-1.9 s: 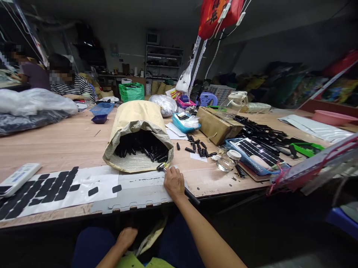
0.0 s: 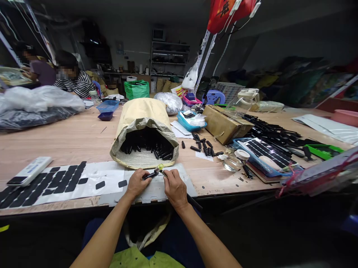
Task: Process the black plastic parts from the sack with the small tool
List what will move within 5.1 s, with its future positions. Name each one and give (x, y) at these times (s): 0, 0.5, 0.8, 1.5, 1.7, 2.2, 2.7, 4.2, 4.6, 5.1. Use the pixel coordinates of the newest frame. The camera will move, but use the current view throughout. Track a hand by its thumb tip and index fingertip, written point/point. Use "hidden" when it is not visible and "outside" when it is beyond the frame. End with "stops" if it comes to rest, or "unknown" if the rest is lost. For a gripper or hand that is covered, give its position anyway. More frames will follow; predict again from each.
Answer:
small hammer with black handle and yellow-banded head: (178, 189) (172, 190) (182, 181) (182, 183) (183, 183) (182, 183) (183, 183) (175, 186) (181, 181) (184, 182)
black plastic part: hidden hidden hidden hidden hidden (155, 152) (153, 175) (152, 175) (151, 175) (156, 200)
left hand: (150, 178)/(150, 176) (149, 178)/(150, 176) (149, 177)/(149, 176) (141, 220)/(140, 227) (155, 219)/(154, 220) (158, 155)/(156, 157) (149, 178)/(151, 175) (149, 178)/(150, 176) (149, 178)/(150, 176) (154, 205)/(155, 200)
right hand: (167, 176)/(164, 170) (160, 179)/(157, 174) (172, 170)/(170, 168) (173, 170)/(171, 169) (173, 170)/(171, 169) (172, 170)/(171, 169) (172, 170)/(171, 169) (163, 175)/(160, 170) (171, 169)/(168, 165) (173, 168)/(172, 166)

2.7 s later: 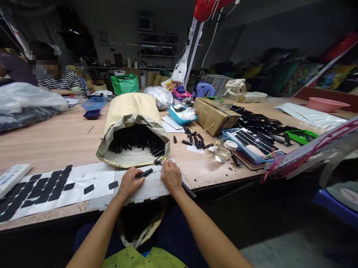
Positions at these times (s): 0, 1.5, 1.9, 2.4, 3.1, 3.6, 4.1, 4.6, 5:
small hammer with black handle and yellow-banded head: (176, 179) (167, 183) (173, 177) (176, 177) (177, 177) (177, 177) (177, 178) (175, 178) (169, 186)
black plastic part: (145, 173) (144, 174) (143, 173) (149, 199) hidden hidden hidden hidden hidden
left hand: (141, 177)/(143, 174) (141, 177)/(142, 175) (141, 177)/(142, 175) (147, 204)/(148, 199) (155, 211)/(153, 215) (124, 149)/(120, 149) (145, 173)/(145, 171) stops
right hand: (164, 166)/(164, 166) (155, 173)/(151, 168) (163, 166)/(160, 162) (165, 164)/(165, 163) (165, 165)/(165, 162) (166, 165)/(165, 163) (165, 164)/(165, 164) (163, 166)/(161, 163) (156, 173)/(154, 170)

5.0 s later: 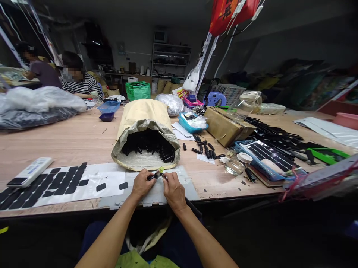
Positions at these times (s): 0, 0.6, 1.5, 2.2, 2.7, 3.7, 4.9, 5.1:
small hammer with black handle and yellow-banded head: (178, 193) (182, 186) stops
black plastic part: hidden hidden hidden hidden (144, 160) (153, 178) stops
left hand: (154, 178)/(155, 176) (153, 179)/(155, 176) (142, 226)/(142, 226) (134, 150)/(129, 145) (142, 162)/(143, 152) (152, 180)/(152, 178) stops
right hand: (166, 178)/(164, 174) (171, 173)/(168, 169) (175, 171)/(173, 170) stops

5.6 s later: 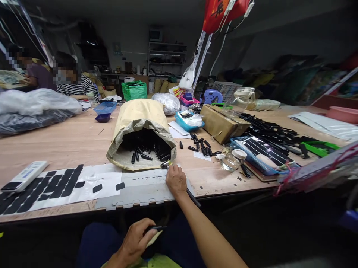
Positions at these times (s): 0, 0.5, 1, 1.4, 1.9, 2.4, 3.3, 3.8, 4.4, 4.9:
small hammer with black handle and yellow-banded head: (181, 185) (181, 186) (182, 185) (182, 185) (179, 186) (176, 192) (179, 181) stops
black plastic part: (133, 158) (133, 158) (134, 157) (147, 174) (150, 177) (149, 178) (149, 176) hidden hidden hidden
right hand: (171, 171)/(170, 169) (171, 171)/(170, 169) (171, 170)/(170, 169) (170, 171)/(170, 169) (168, 173)/(165, 168) (163, 178)/(159, 174) (168, 168)/(166, 167) stops

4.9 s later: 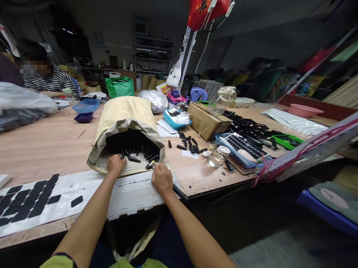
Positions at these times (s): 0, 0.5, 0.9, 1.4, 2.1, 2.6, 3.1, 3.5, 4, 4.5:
small hammer with black handle and yellow-banded head: (168, 182) (167, 182) (166, 183) (161, 185) (166, 181) stops
black plastic part: (123, 156) (136, 176) (136, 175) (137, 175) (136, 175) (149, 227) hidden hidden hidden hidden
black plastic part: (134, 159) (134, 159) (134, 159) (134, 159) (134, 159) (134, 159) (134, 159) (135, 161) (135, 164) (135, 176)
left hand: (125, 159)/(122, 161) (137, 178)/(137, 176) (136, 178)/(136, 176) (136, 178)/(136, 176) (136, 178)/(135, 175) (142, 225)/(147, 221) unknown
right hand: (155, 171)/(155, 170) (155, 171)/(155, 169) (155, 172)/(152, 168) (147, 174)/(144, 170) (155, 170)/(153, 168) (155, 170)/(153, 169) (155, 170)/(153, 170) (155, 170)/(153, 169) (155, 170)/(153, 169) (156, 171)/(158, 169)

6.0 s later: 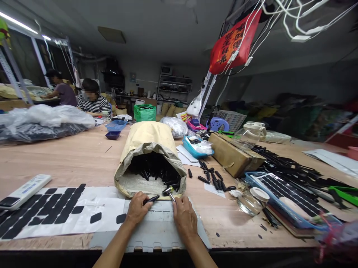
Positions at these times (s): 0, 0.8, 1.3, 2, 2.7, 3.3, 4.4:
small hammer with black handle and yellow-banded head: (186, 217) (185, 219) (185, 217) (185, 219) (184, 218) (188, 236) (192, 221)
black plastic part: (152, 199) (152, 242) outside hidden hidden hidden hidden
black plastic part: hidden hidden hidden hidden (148, 174) (157, 209) (156, 209)
left hand: (150, 202)/(150, 203) (152, 243)/(159, 249) outside outside (148, 181)/(147, 182) (154, 212)/(155, 210) (153, 212)/(154, 210)
right hand: (176, 202)/(175, 202) (175, 202)/(176, 203) (175, 202)/(176, 203) (175, 202)/(175, 204) (175, 202)/(175, 204) (178, 216)/(175, 208) (180, 206)/(175, 199)

